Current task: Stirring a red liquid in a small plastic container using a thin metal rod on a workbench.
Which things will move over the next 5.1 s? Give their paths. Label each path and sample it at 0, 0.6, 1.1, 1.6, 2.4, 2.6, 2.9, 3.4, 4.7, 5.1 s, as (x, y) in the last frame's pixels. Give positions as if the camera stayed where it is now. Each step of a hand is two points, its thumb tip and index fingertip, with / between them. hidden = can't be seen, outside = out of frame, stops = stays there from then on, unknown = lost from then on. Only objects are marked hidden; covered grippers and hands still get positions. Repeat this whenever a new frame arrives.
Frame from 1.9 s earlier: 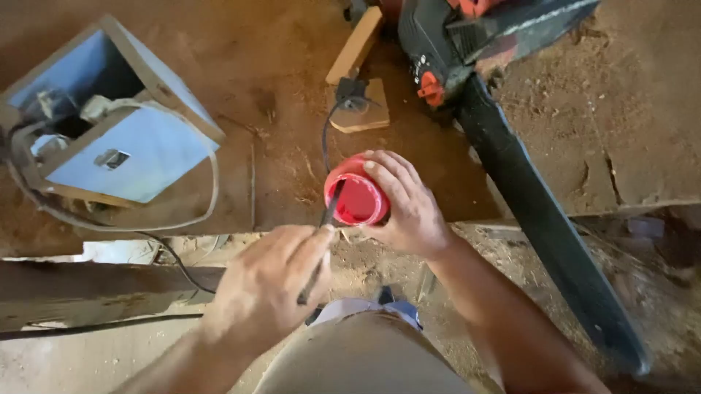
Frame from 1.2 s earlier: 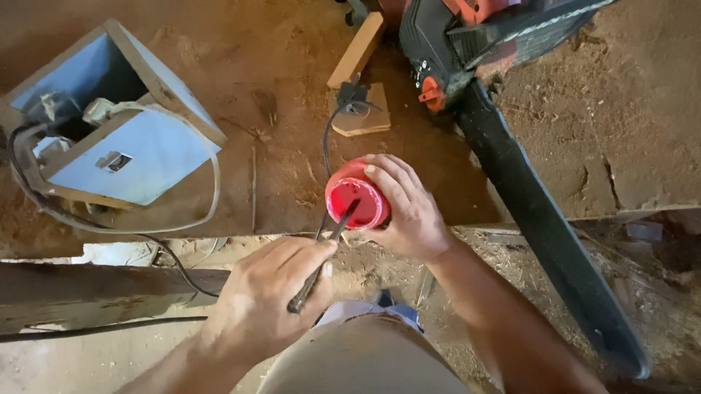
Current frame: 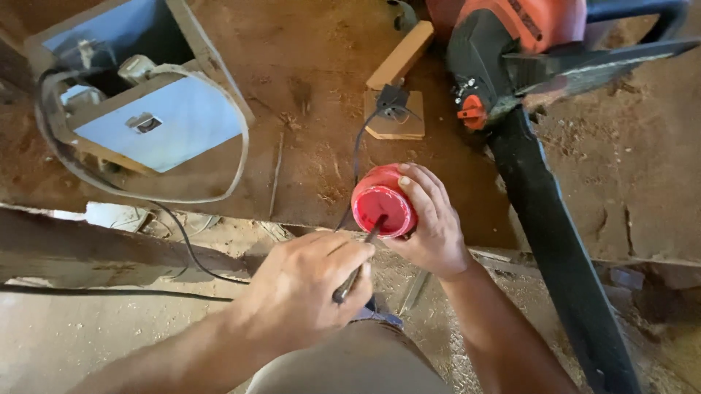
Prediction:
left hand: (362, 262)/(361, 265) (356, 249)/(347, 261) (365, 243)/(378, 231) (363, 257)/(346, 270) (362, 266)/(347, 276) (357, 262)/(359, 260) (361, 274)/(366, 252) (374, 252)/(383, 239) (379, 245)/(386, 236) (362, 243)/(350, 259)
right hand: (371, 221)/(402, 182) (366, 227)/(402, 179) (367, 229)/(404, 180) (368, 223)/(404, 183) (371, 236)/(402, 179) (368, 237)/(397, 179) (369, 231)/(403, 179) (368, 236)/(401, 186) (366, 229)/(404, 183) (364, 228)/(401, 184)

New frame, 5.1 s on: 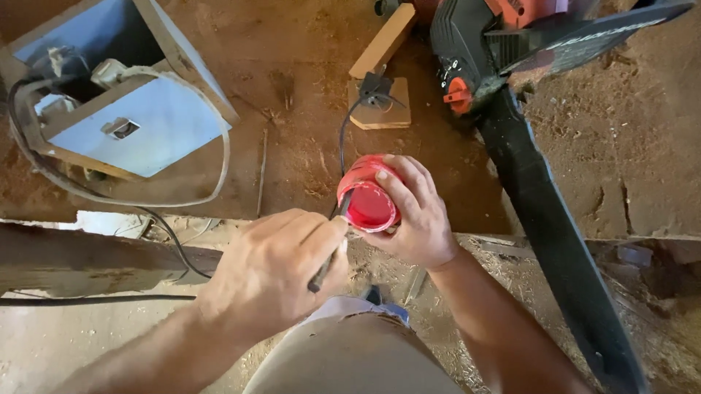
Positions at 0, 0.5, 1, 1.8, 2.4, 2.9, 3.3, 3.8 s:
thin metal rod: (332, 239) (333, 221) (328, 232) (318, 225) (324, 234) (316, 226) (318, 223) (309, 231)
left hand: (337, 238)/(324, 256) (336, 227)/(350, 220) (330, 241)/(329, 244) (324, 233)/(309, 249) (329, 239)/(311, 255) (324, 229)/(309, 246) (321, 230)/(310, 244) (318, 240)/(299, 256)

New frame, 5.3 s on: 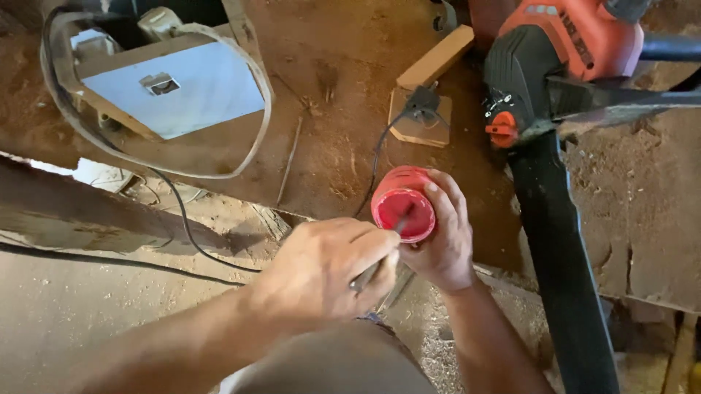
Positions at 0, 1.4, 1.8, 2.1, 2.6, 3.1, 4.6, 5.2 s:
small red plastic jar: (404, 205) (420, 209) (425, 211) (428, 212) (433, 214) (462, 223) (478, 236) (470, 230)
thin metal rod: (384, 244) (407, 252) (409, 257) (406, 249) (422, 257) (447, 263) hidden hidden
left hand: (388, 257)/(375, 266) (413, 256)/(418, 254) (406, 262)/(414, 260) (412, 248)/(418, 246) (427, 265)/(440, 254) (449, 257)/(455, 257) unknown
right hand: (385, 227)/(429, 185) (389, 237)/(443, 188) (392, 237)/(450, 191) (392, 237)/(454, 189) (397, 243)/(458, 194) (420, 251)/(488, 200) (441, 264)/(506, 210) (439, 259)/(497, 208)

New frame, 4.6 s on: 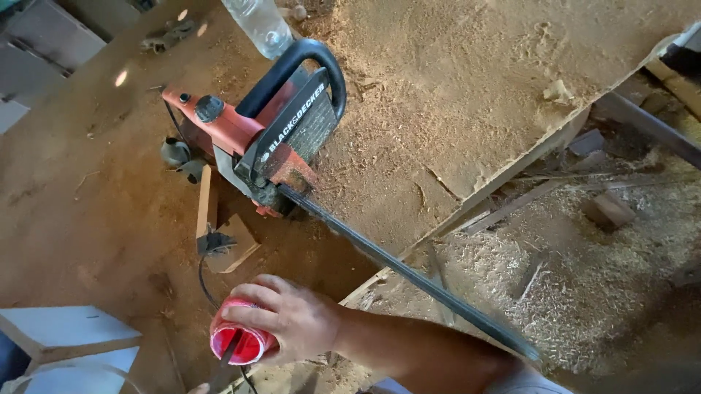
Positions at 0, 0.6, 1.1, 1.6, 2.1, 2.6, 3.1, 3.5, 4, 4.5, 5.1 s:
small red plastic jar: (242, 332) (240, 329) (237, 336) (230, 342) (236, 334) (237, 335) (216, 343) (218, 342) (208, 346) (207, 347) (215, 339)
thin metal rod: hidden hidden (238, 374) (219, 387) (216, 374) (220, 376) outside outside outside outside outside
right hand: (250, 368)/(223, 310) (254, 361)/(224, 310) (243, 375)/(220, 318) (236, 380)/(211, 321) (240, 372)/(220, 314) (244, 374)/(220, 315) (226, 377)/(201, 325) (232, 369)/(204, 319) (224, 361)/(191, 323) (223, 359)/(193, 323) (229, 360)/(202, 316)

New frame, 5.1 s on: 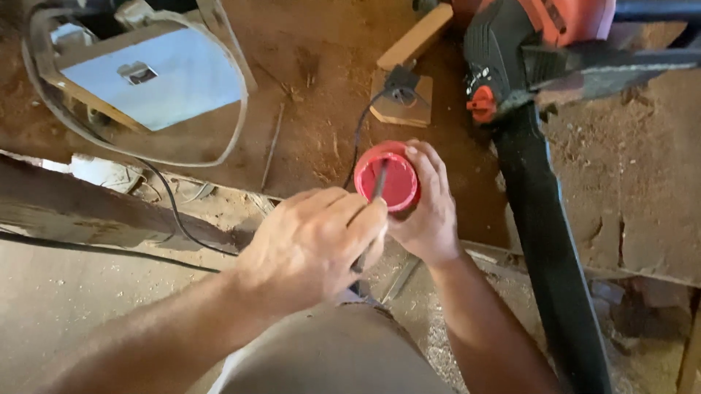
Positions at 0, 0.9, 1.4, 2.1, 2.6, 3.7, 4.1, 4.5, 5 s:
small red plastic jar: (388, 177) (400, 184) (398, 185) (388, 179) (383, 176) (365, 180) (368, 182) (385, 181) (388, 182)
thin metal rod: (371, 212) (374, 222) (383, 234) (362, 222) (346, 208) (331, 213) (316, 218) (350, 220) (359, 215)
left hand: (362, 233)/(359, 250) (379, 223)/(380, 227) (384, 241)/(386, 237) (365, 233)/(350, 248) (353, 219)/(340, 228) (336, 228)/(334, 232) (328, 229)/(316, 235) (353, 232)/(357, 224) (361, 225)/(372, 209)
right hand: (370, 201)/(411, 151) (369, 210)/(420, 162) (369, 213)/(420, 161) (364, 212)/(409, 152) (367, 209)/(404, 148) (350, 211)/(382, 154) (354, 206)/(382, 158) (366, 211)/(400, 156) (366, 217)/(406, 156)

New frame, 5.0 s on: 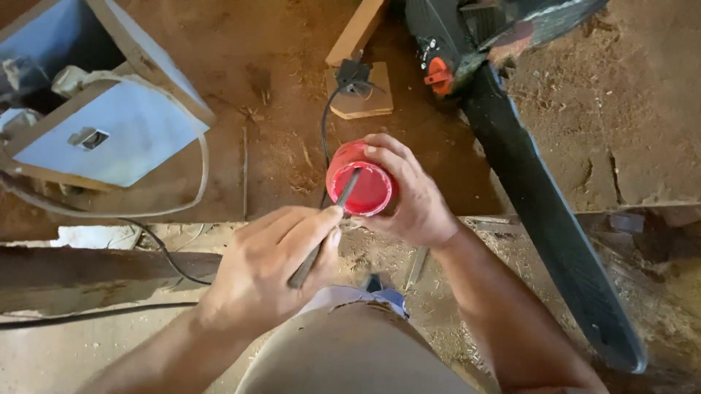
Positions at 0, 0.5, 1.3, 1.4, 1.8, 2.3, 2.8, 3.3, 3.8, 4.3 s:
thin metal rod: (328, 225) (330, 225) (325, 227) (331, 238) (332, 240) (336, 240) (339, 233) (333, 229) (327, 221) (320, 224)
left hand: (332, 235)/(338, 217) (332, 240)/(339, 227) (326, 237)/(332, 223) (335, 251)/(333, 253) (330, 248)/(335, 247) (337, 245)/(338, 249) (342, 241)/(344, 238) (338, 241)/(341, 220) (333, 234)/(336, 215) (321, 235)/(312, 248)

